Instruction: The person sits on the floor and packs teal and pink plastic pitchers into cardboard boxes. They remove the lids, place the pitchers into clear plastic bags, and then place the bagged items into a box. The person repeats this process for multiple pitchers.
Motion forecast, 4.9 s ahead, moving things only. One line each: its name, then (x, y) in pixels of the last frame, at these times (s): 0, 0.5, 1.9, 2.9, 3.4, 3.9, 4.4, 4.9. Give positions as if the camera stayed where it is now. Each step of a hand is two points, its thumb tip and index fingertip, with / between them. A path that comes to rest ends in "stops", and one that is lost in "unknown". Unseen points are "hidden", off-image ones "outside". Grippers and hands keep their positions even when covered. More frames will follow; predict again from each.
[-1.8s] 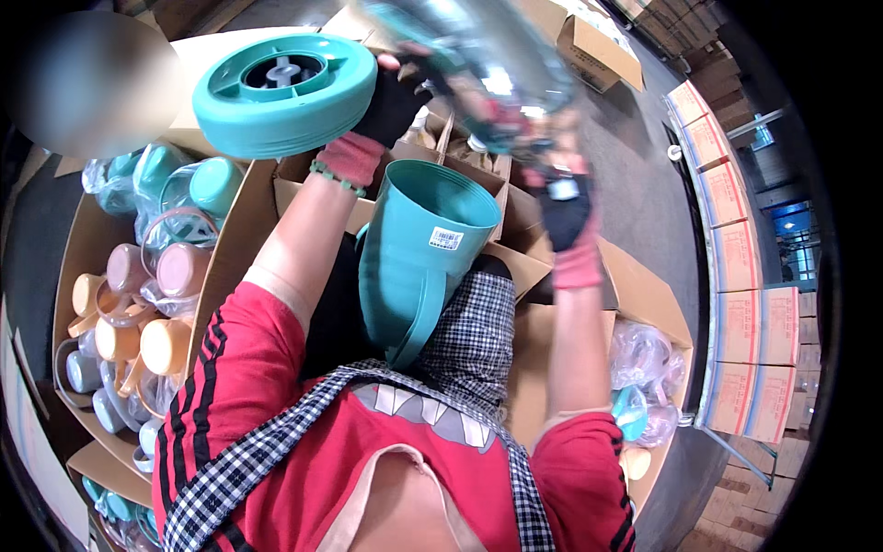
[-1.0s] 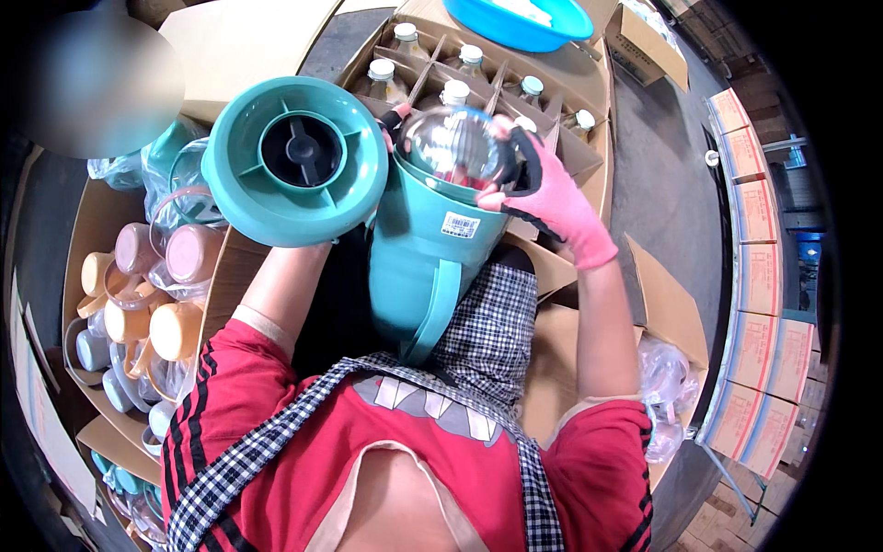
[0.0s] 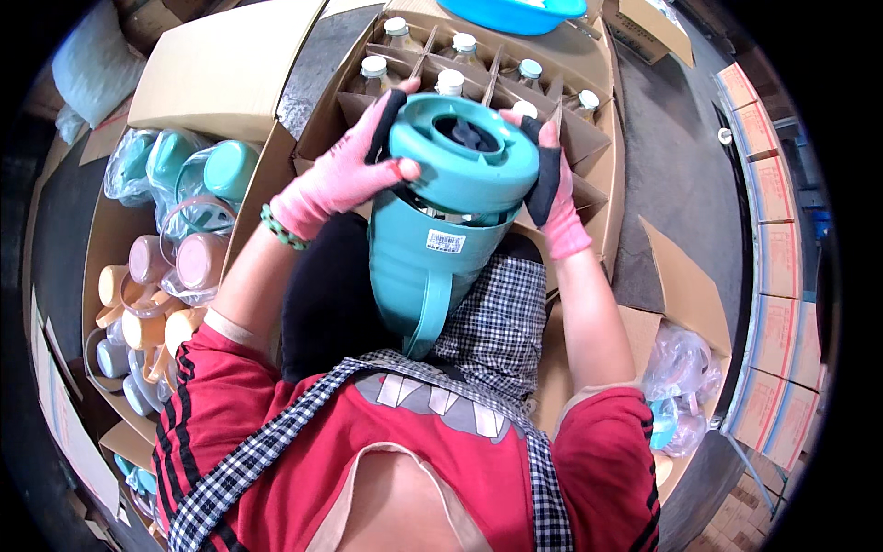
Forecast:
teal round screw-on base lid: (464, 149) (437, 88) (425, 66) (451, 163) (458, 168) (443, 171) (459, 179) (450, 175)
left hand: (425, 178)/(415, 83) (396, 170)/(364, 73) (417, 173)/(361, 79) (417, 168)/(418, 124) (394, 102)/(398, 93) (402, 138)/(412, 125) (393, 137)/(391, 124) (402, 151)/(414, 133)
right hand: (556, 119)/(505, 112) (561, 86)/(526, 73) (534, 59)/(468, 55) (534, 152)/(505, 142) (587, 146)/(538, 133) (539, 149)/(504, 141) (553, 146)/(526, 149) (528, 141)/(496, 142)

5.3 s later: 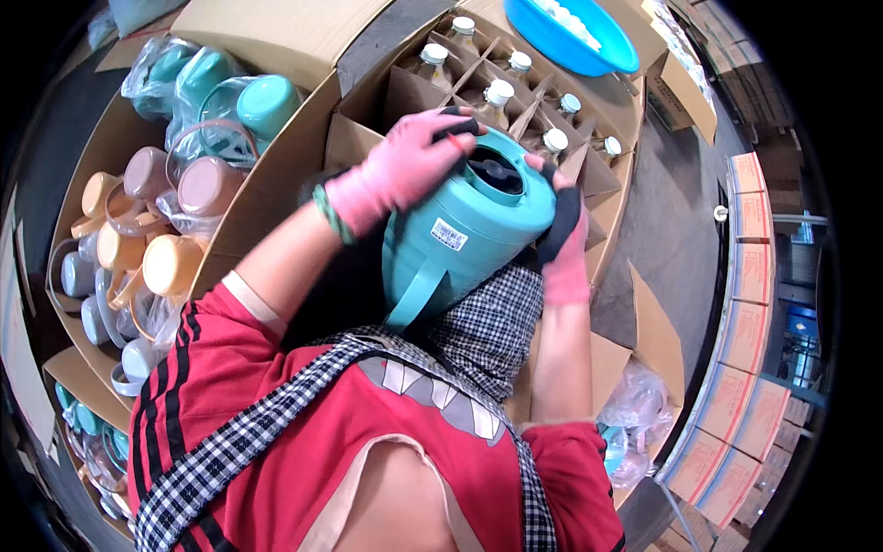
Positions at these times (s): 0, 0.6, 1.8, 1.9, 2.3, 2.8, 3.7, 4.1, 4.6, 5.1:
teal plastic pitcher body: (451, 237) (448, 248) (448, 263) (447, 265) (457, 279) stops
teal round screw-on base lid: (493, 175) (500, 194) (516, 216) (512, 224) (503, 225) (491, 227) stops
clear plastic bag: hidden hidden hidden (315, 200) (436, 180) (567, 89) (616, 94) (582, 111) (487, 132) (482, 185)
left hand: (473, 149)/(483, 132) (470, 153)/(470, 156) (338, 193)/(331, 195) (316, 146)/(320, 157) (447, 322)/(457, 251) (582, 201)/(563, 136) (538, 127)/(561, 109) (524, 148)/(541, 129) (380, 155)/(419, 160) (348, 275)/(359, 261)
right hand: (565, 173)/(534, 161) (544, 204)/(535, 185) (546, 193)/(541, 216) (560, 217)/(540, 233) (598, 178)/(566, 168) (637, 205)/(595, 174) (662, 185)/(604, 142) (632, 242)/(604, 215) (555, 265)/(547, 252) (530, 314)/(529, 281)

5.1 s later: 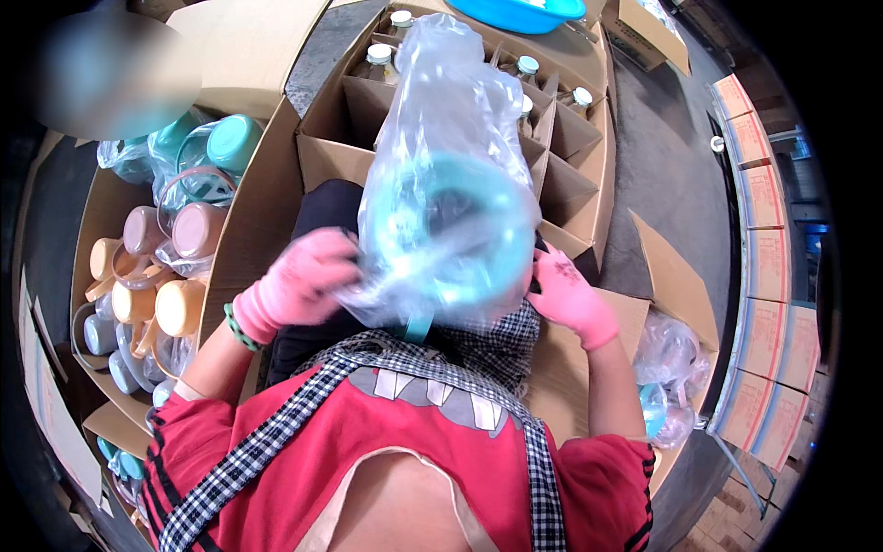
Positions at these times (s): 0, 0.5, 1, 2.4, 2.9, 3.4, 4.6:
teal plastic pitcher body: (439, 276) (436, 266) (456, 161) (399, 138) (539, 250) (637, 344) (514, 274)
teal round screw-on base lid: (455, 228) (456, 207) hidden hidden hidden hidden hidden
clear plastic bag: (444, 166) (441, 165) (465, 48) (474, 199) (530, 300) (594, 348) (503, 276)
pink plastic pitcher body: hidden hidden hidden (707, 406) (707, 406) (707, 406) (705, 371)
clear plastic bag: hidden hidden hidden (711, 404) (711, 404) (711, 404) (707, 372)
left hand: (333, 281)/(341, 265) (431, 335)/(429, 310) (278, 111)/(328, 152) (340, 256)/(358, 227) (433, 148)/(449, 99) (520, 364)/(609, 287) (474, 237)/(479, 193)
right hand: (529, 284)/(520, 250) (492, 218)/(487, 202) (591, 139)/(591, 116) (502, 120)/(515, 105) (504, 329)/(533, 305) (565, 336)/(583, 328) (695, 334)/(698, 339)

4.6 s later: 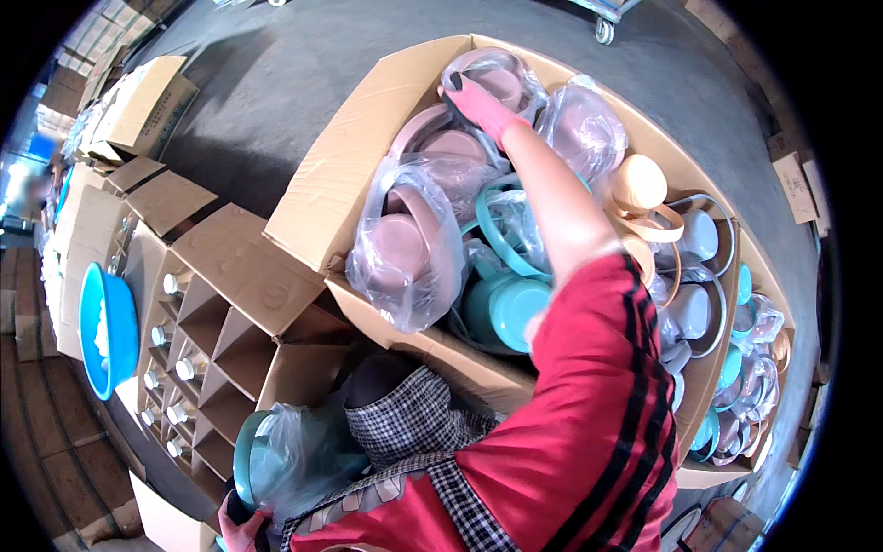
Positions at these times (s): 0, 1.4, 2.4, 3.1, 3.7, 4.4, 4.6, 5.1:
teal plastic pitcher body: (297, 455) (696, 79) (590, 139) (564, 175) stops
clear plastic bag: (304, 455) (701, 128) (591, 162) (567, 175) hidden hidden hidden hidden
pink plastic pitcher body: (494, 86) (748, 290) (706, 267) (758, 331) outside outside outside (204, 545)
clear plastic bag: (497, 80) (745, 303) (708, 275) (781, 329) outside outside outside outside
right hand: (443, 89)/(459, 73) (735, 380)/(747, 377) (708, 388)/(710, 381) (765, 279)/(788, 263) unknown

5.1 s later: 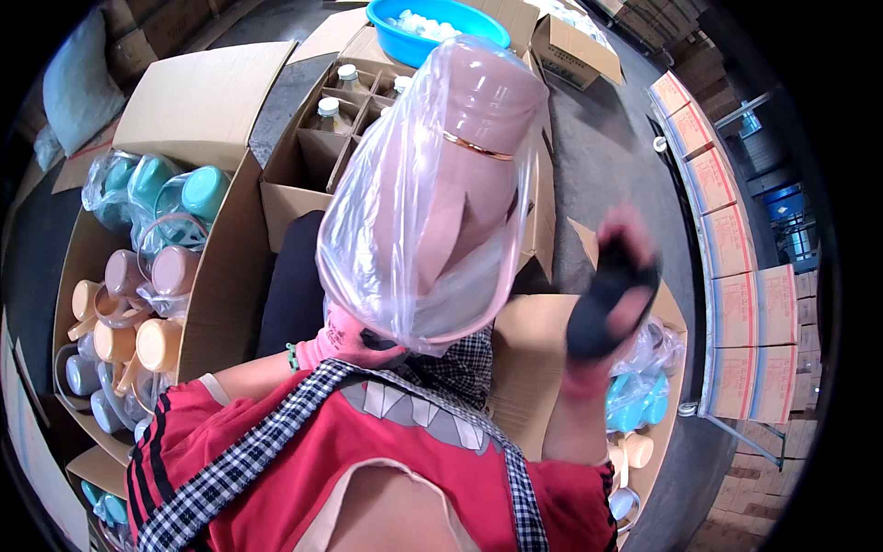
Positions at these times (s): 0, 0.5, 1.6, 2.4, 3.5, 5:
pink plastic pitcher body: (435, 200) (389, 191) (467, 270) (458, 254) (406, 270) (413, 225)
clear plastic bag: (407, 228) (344, 289) (377, 259) (381, 264) (383, 266) (347, 291)
left hand: (398, 353)/(402, 317) (358, 332)/(328, 280) (341, 326)/(353, 273) (354, 335)/(362, 268) (315, 327)/(310, 260) (348, 360)/(344, 332)
right hand: (599, 286)/(598, 216) (457, 277)/(435, 278) (601, 220)/(579, 242) (492, 330)/(506, 260) (521, 250)/(500, 200) (395, 333)/(405, 325)

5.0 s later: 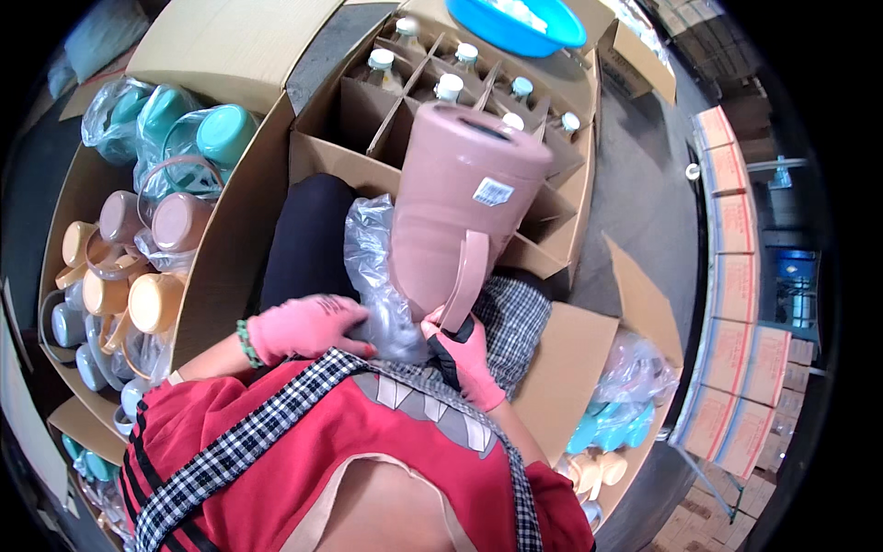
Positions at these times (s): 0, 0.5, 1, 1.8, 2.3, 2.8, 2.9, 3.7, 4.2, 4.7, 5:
pink plastic pitcher body: (462, 214) (479, 233) (449, 228) (443, 237) (460, 220) (466, 235) (474, 223) (460, 253) (463, 243) stops
clear plastic bag: (379, 276) (379, 320) stops
pink round screw-on base lid: (486, 130) (566, 163) (509, 154) (497, 153) (522, 166) (526, 160) (529, 161) (539, 174) (505, 74) (441, 46) (405, 52)
left hand: (371, 352)/(367, 317) (393, 313)/(396, 253) (402, 282)/(400, 240) (459, 111)/(455, 110) (536, 266)/(526, 187) (526, 159)/(506, 132) (560, 215)/(548, 168) (529, 205)/(535, 116) (493, 93)/(480, 76) (439, 76)/(415, 66) (391, 61)/(379, 61)
right hand: (422, 327)/(434, 319) (442, 350)/(439, 335) (408, 325)/(405, 317) (581, 202)/(546, 172) (585, 186)/(550, 177) (595, 187)/(570, 171) (592, 189)/(562, 179) (624, 179)/(579, 152) (501, 86)/(527, 72) (505, 51)/(456, 90) (491, 118)/(513, 118)

